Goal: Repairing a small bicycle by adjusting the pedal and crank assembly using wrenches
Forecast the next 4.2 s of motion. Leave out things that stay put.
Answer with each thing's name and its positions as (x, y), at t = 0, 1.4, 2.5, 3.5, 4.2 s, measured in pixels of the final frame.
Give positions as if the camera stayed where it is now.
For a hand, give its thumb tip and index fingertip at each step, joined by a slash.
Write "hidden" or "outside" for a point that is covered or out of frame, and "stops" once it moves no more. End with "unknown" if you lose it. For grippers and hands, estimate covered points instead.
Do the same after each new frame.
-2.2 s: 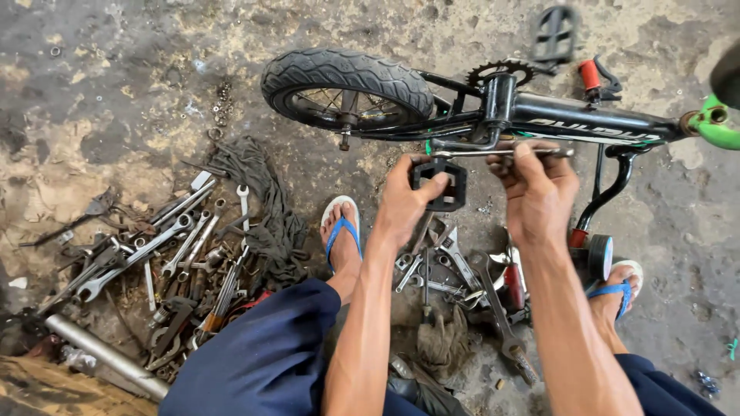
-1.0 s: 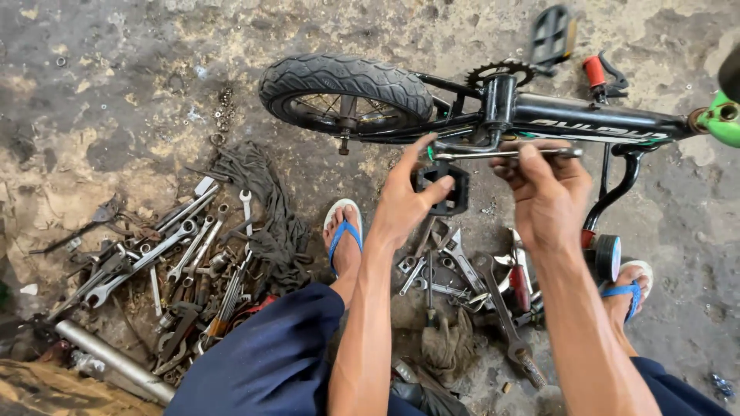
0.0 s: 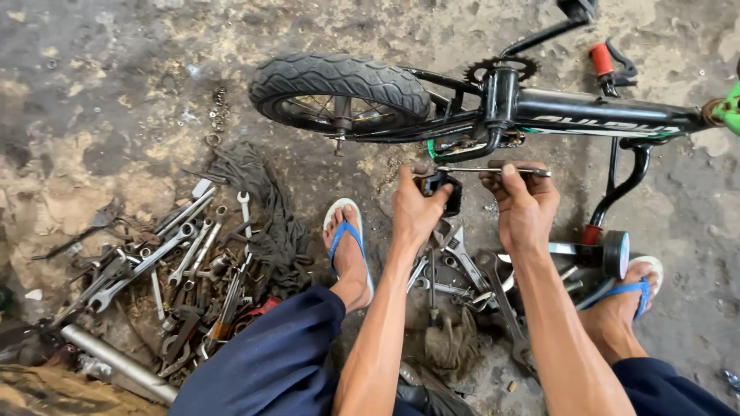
black pedal with orange reflector on crank arm: (442, 192) (501, 199) (447, 202) (500, 183) (509, 194)
silver combination wrench: (494, 170) (596, 161) (504, 165) (579, 156) (543, 153)
left hand: (450, 190)/(426, 174) (504, 190)/(483, 169) (465, 195)/(442, 152) (517, 173)/(492, 154) (531, 210)/(521, 190)
right hand: (510, 169)/(514, 171) (630, 157)/(639, 149) (537, 144)/(521, 151) (631, 137)/(633, 139) (522, 145)/(533, 137)

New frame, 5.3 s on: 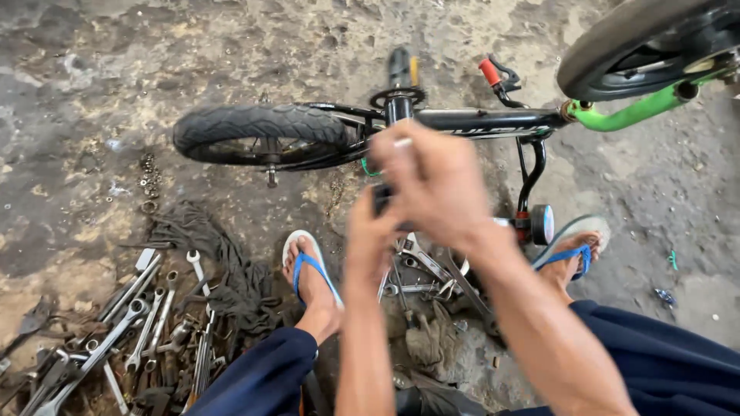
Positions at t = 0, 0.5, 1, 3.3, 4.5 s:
small black and green bicycle: (423, 120) (423, 120) (423, 120) (463, 165) (439, 138)
black pedal with orange reflector on crank arm: (384, 200) (374, 212) (367, 199) (449, 197) (412, 209)
silver combination wrench: (400, 148) (395, 189) (413, 172) hidden (445, 177)
left hand: (408, 202)/(395, 188) (381, 214)/(371, 208) (370, 192)/(365, 188) (451, 195)/(443, 193) (408, 199)/(404, 191)
right hand: (380, 147)/(376, 163) (424, 189)/(403, 193) (465, 171)/(457, 164) outside (462, 184)/(466, 183)

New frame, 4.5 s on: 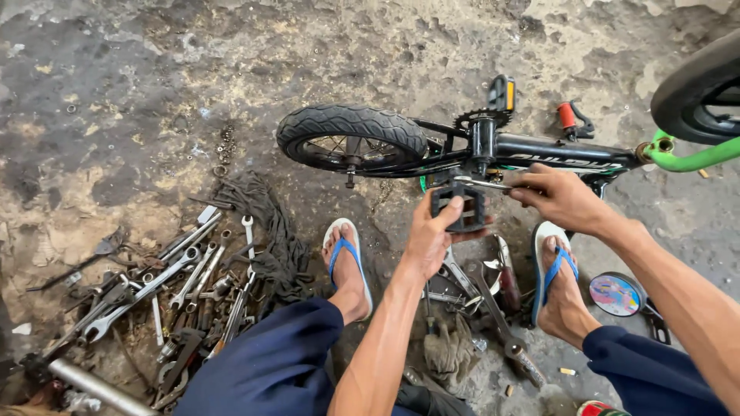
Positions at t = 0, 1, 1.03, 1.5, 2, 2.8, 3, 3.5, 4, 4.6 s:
small black and green bicycle: (503, 147) (503, 139) (504, 138) (515, 122) (505, 127) (532, 228) stops
black pedal with orange reflector on crank arm: (459, 209) (536, 226) stops
silver combination wrench: (495, 185) hidden hidden hidden hidden (444, 299) (441, 324) (448, 331) stops
small shiny metal part: hidden hidden hidden hidden hidden (478, 182) (423, 236) (426, 300) (428, 346) (424, 338)
left hand: (461, 198)/(457, 191) (475, 109)/(451, 121) (476, 109)/(453, 122) (478, 116)/(449, 121) (470, 115)/(445, 112) (464, 191)/(475, 181) (435, 236)/(442, 229) (428, 288)/(430, 292) (428, 344)/(422, 346) (431, 340)/(420, 347)
right hand: (511, 194)/(513, 194) (495, 198)/(469, 193) (501, 198)/(472, 193) (511, 192)/(484, 195) (561, 280)/(563, 257) (456, 323)/(454, 316) (456, 339)/(452, 328) (444, 368)/(442, 346) (443, 355)/(443, 349) (452, 357)/(450, 351)

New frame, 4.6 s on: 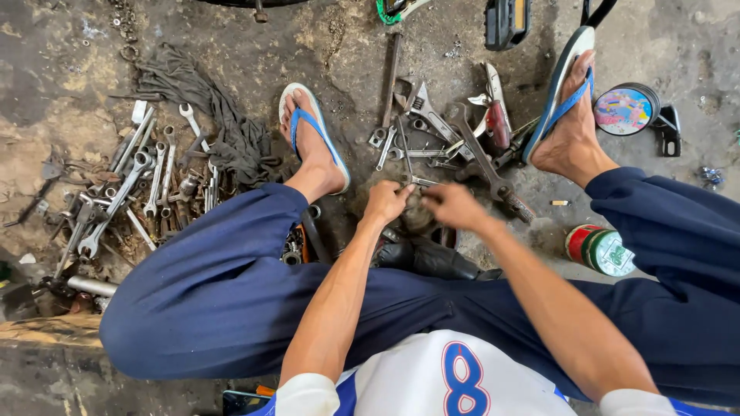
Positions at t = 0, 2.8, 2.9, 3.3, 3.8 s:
left hand: (409, 192)/(400, 201) (283, 237)/(288, 232) (274, 232)/(279, 228) (222, 201)/(224, 195) (199, 200)/(195, 189)

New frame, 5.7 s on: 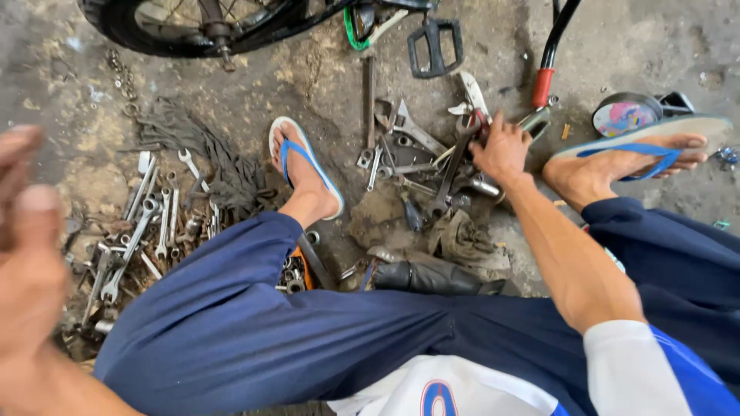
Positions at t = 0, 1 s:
left hand: (43, 186)/(22, 138) (170, 209)/(181, 172)
right hand: (474, 146)/(503, 112) (479, 138)/(488, 139)

